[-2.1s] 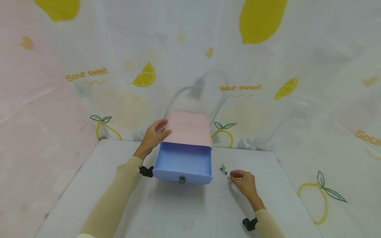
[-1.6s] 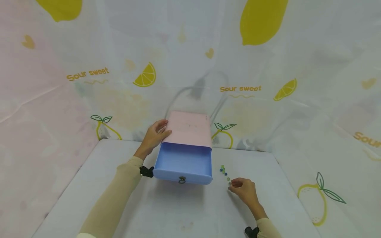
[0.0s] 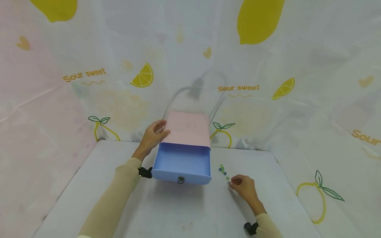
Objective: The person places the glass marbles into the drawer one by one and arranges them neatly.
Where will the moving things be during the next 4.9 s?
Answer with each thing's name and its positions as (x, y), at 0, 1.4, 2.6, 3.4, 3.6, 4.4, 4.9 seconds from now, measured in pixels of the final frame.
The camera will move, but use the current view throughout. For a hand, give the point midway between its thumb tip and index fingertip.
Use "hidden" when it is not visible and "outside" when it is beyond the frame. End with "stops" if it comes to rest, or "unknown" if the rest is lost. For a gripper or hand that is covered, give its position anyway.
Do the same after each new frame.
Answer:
blue glass marble: (229, 183) (229, 183) (221, 167) (212, 158) (208, 160) (193, 164) (191, 169)
right hand: (228, 184) (227, 183) (219, 166) (210, 159) (206, 159) (191, 165) (189, 170)

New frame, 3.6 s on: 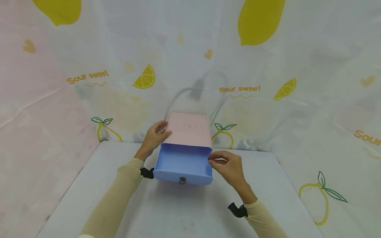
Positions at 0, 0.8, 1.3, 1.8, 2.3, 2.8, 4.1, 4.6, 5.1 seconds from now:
blue glass marble: (209, 160) (195, 165) (193, 170) hidden hidden hidden hidden hidden hidden
right hand: (207, 159) (193, 165) (191, 171) (192, 177) (191, 179) (190, 178) (208, 146) (219, 150) (221, 161)

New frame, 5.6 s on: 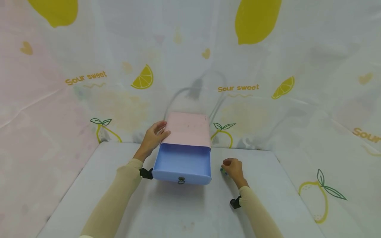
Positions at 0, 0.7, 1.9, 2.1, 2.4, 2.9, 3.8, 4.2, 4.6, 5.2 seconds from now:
yellow glass marble: (223, 165) (223, 165) (222, 156) (221, 154) (220, 151) (216, 145) (200, 151) (195, 153) (192, 156) (190, 163)
right hand: (220, 164) (220, 165) (219, 155) (219, 152) (218, 149) (214, 145) (198, 150) (192, 153) (189, 156) (186, 164)

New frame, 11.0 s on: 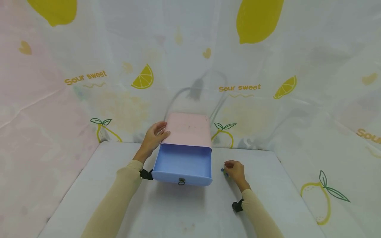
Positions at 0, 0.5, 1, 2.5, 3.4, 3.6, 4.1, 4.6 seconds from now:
green glass marble: (225, 168) (225, 168) (225, 167) (218, 152) (206, 152) (203, 154) (198, 160) (192, 168)
right hand: (222, 167) (222, 167) (223, 167) (216, 151) (204, 153) (201, 154) (195, 161) (189, 169)

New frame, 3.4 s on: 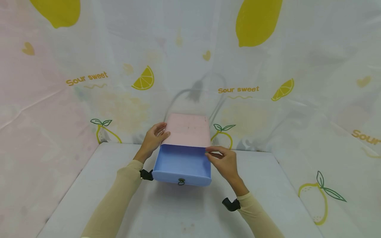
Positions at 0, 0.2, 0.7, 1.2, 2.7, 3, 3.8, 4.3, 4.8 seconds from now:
green glass marble: (206, 152) (203, 154) (198, 160) (192, 167) (190, 174) hidden hidden hidden hidden
right hand: (204, 153) (201, 154) (195, 161) (189, 169) (187, 176) (187, 174) (188, 167) (198, 163) (213, 160)

